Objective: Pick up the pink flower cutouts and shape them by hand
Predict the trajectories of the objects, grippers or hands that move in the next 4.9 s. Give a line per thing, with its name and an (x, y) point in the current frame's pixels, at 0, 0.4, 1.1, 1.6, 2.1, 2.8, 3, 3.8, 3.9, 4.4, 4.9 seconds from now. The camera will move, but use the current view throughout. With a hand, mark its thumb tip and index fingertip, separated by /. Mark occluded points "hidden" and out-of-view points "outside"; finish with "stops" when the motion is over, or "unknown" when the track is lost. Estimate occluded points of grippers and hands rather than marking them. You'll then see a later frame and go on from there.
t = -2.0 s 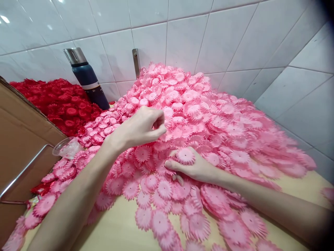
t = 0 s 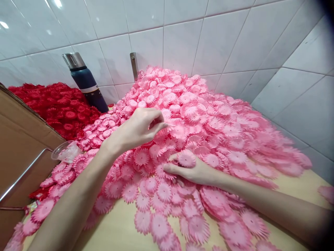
small stack of pink flower cutouts: (163, 170) (168, 160) (175, 161) (164, 162) (174, 165) (173, 151) (165, 168) (175, 166) (173, 163) (167, 169) (173, 160)
left hand: (167, 127)/(163, 131) (176, 155)/(166, 153) (172, 155)/(164, 160) (163, 124)/(165, 120) (179, 165)/(166, 160) (167, 139)/(163, 147) (163, 125)/(162, 128) (173, 165)/(166, 162) (171, 161)/(166, 162) (164, 127)/(160, 133) (176, 158)/(168, 155)
right hand: (162, 169)/(174, 175) (164, 167)/(170, 173) (169, 153)/(180, 172) (164, 164)/(167, 169) (165, 163)/(172, 175) (165, 157)/(175, 178) (164, 168)/(167, 176) (168, 157)/(177, 180) (168, 158)/(178, 180) (163, 173)/(163, 174) (167, 157)/(172, 173)

